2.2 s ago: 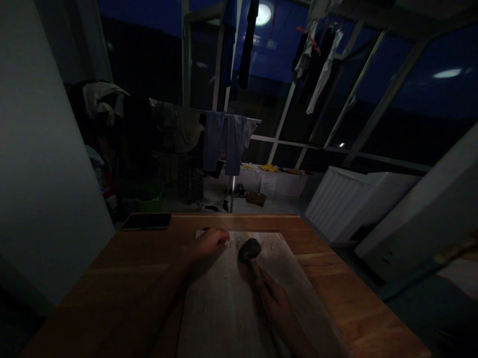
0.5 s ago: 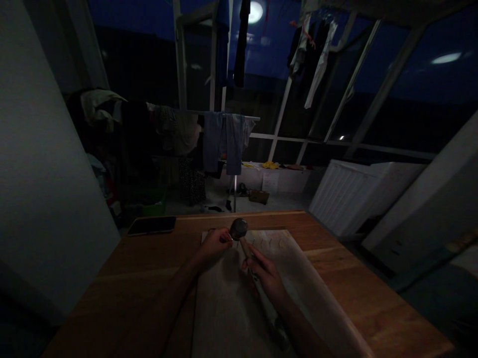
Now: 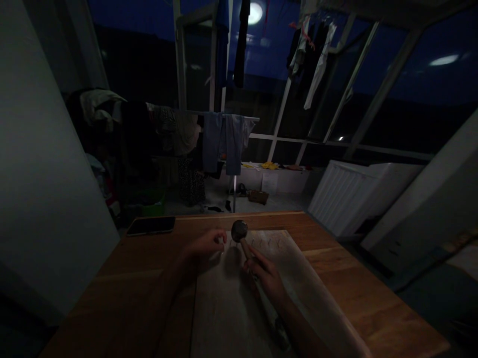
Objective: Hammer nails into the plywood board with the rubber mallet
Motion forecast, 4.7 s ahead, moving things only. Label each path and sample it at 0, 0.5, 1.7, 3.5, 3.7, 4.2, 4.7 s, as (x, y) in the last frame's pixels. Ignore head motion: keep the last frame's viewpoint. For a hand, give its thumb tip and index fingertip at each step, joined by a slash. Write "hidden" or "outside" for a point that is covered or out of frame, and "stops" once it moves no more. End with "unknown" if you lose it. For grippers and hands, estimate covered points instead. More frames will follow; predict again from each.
rubber mallet: (252, 265) (252, 265) hidden (286, 292) (281, 296) stops
plywood board: (257, 291) (257, 291) (257, 291) (257, 291) (257, 291) (269, 281) (311, 274)
small steel nail: hidden (221, 249) (222, 242) (225, 240) (242, 243) stops
left hand: (225, 251)/(226, 246) (216, 262)/(220, 261) (222, 242)/(225, 241) (226, 240)/(226, 237) (219, 239)/(219, 234) (251, 294)/(245, 270) (314, 301)/(297, 269)

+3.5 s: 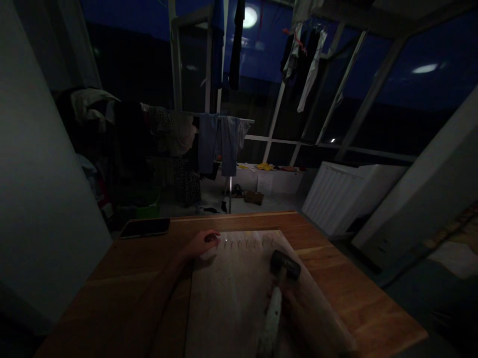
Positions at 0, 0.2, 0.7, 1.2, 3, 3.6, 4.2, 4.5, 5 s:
plywood board: (250, 290) (250, 290) (262, 280) (303, 273) (228, 296) stops
small steel nail: (218, 242) (234, 244) (234, 244) (234, 244) hidden hidden hidden hidden hidden
left hand: (220, 241)/(221, 239) (214, 240)/(214, 236) (245, 294)/(239, 270) (305, 299)/(289, 268) (213, 238)/(210, 235) (212, 244)/(216, 246) (204, 254)/(210, 251) (220, 249)/(223, 247) (201, 315)/(209, 305)
right hand: (280, 279)/(268, 283) (282, 289)/(276, 294) (311, 302)/(303, 280) (364, 300)/(353, 287) (242, 227)/(243, 227) (237, 240)/(231, 240) (224, 247)/(219, 252) (234, 253)/(225, 256) (300, 277)/(291, 269)

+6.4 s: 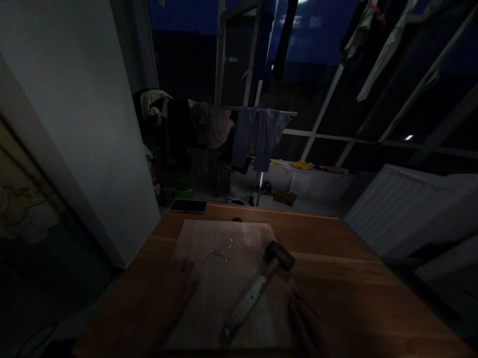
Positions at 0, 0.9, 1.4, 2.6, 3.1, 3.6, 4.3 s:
rubber mallet: (263, 279) (310, 288) (312, 279) (313, 280) (313, 279) (315, 268) (315, 266)
left hand: (192, 281)/(196, 273) (276, 277)/(284, 255) (282, 271)/(279, 266) (286, 240)/(292, 238) (286, 242)/(292, 241) (285, 240)/(290, 234) (285, 241)/(288, 235)
right hand: (295, 314)/(283, 298) (307, 274)/(308, 268) (307, 276)/(303, 263) (307, 275)/(303, 265) (307, 274)/(304, 265) (309, 256)/(302, 251) (308, 257)/(303, 248)

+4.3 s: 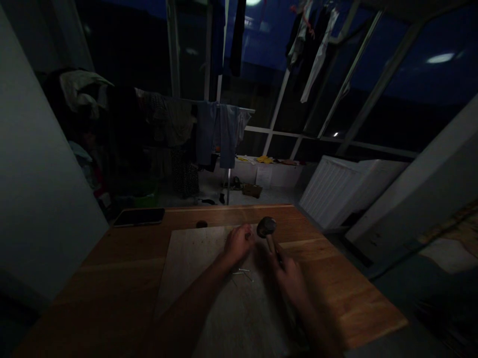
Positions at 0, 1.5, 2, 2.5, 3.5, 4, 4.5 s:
rubber mallet: (276, 259) (279, 268) (279, 269) (278, 269) (267, 254) (262, 256) (279, 274)
left hand: (250, 238)/(253, 231) (242, 234)/(246, 233) (241, 237)/(247, 236) (240, 239)/(246, 242) (243, 237)/(244, 238) (244, 238)/(246, 235) (252, 271)/(253, 268)
right hand: (269, 252)/(265, 243) (276, 266)/(271, 259) (276, 266)/(272, 258) (275, 265)/(270, 256) (262, 250)/(256, 239) (256, 253)/(249, 240) (274, 274)/(267, 261)

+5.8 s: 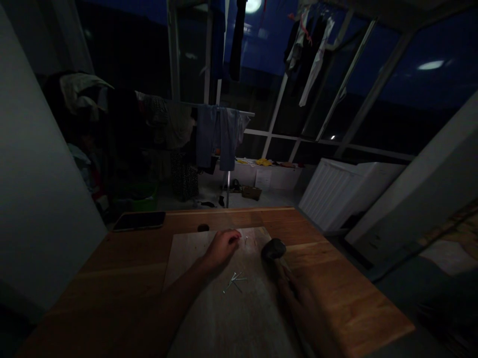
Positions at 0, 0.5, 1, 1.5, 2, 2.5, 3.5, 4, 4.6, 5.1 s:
rubber mallet: (285, 277) (268, 264) (258, 263) (275, 276) (275, 275) (275, 275) (251, 259) (246, 262) (276, 280) (277, 278)
left hand: (236, 243)/(242, 241) (237, 242)/(240, 234) (237, 244)/(240, 236) (241, 282)/(239, 277) (225, 242)/(228, 245) (228, 243)/(231, 247) (227, 243)/(230, 243) (228, 244)/(229, 243) (240, 282)/(242, 283) (220, 236)/(223, 233)
right hand: (279, 276)/(273, 263) (264, 263)/(259, 252) (253, 259)/(247, 247) (271, 275)/(266, 262) (272, 273)/(266, 260) (271, 274)/(266, 259) (245, 255)/(240, 243) (241, 260)/(235, 246) (273, 277)/(266, 259) (274, 276)/(267, 260)

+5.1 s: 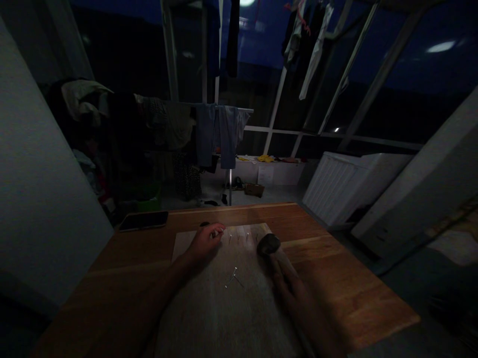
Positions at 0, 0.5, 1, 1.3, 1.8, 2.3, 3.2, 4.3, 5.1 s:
rubber mallet: (278, 272) (279, 274) (246, 257) (237, 260) (265, 277) (265, 275) (265, 276) (231, 260) (272, 273)
small steel nail: hidden hidden hidden hidden hidden (240, 275) (213, 237) (212, 240) (212, 243)
left hand: (221, 234)/(224, 231) (220, 242)/(224, 239) (221, 241)/(223, 235) (220, 242)/(223, 232) (224, 249)/(225, 242) (235, 270)/(241, 270) (212, 239)/(214, 238) (216, 244)/(216, 234) (240, 275)/(243, 279)
right hand: (275, 271)/(268, 255) (275, 271)/(269, 258) (241, 254)/(237, 241) (232, 255)/(226, 242) (261, 276)/(256, 264) (261, 275)/(255, 261) (261, 275)/(256, 263) (224, 255)/(218, 241) (268, 271)/(263, 258)

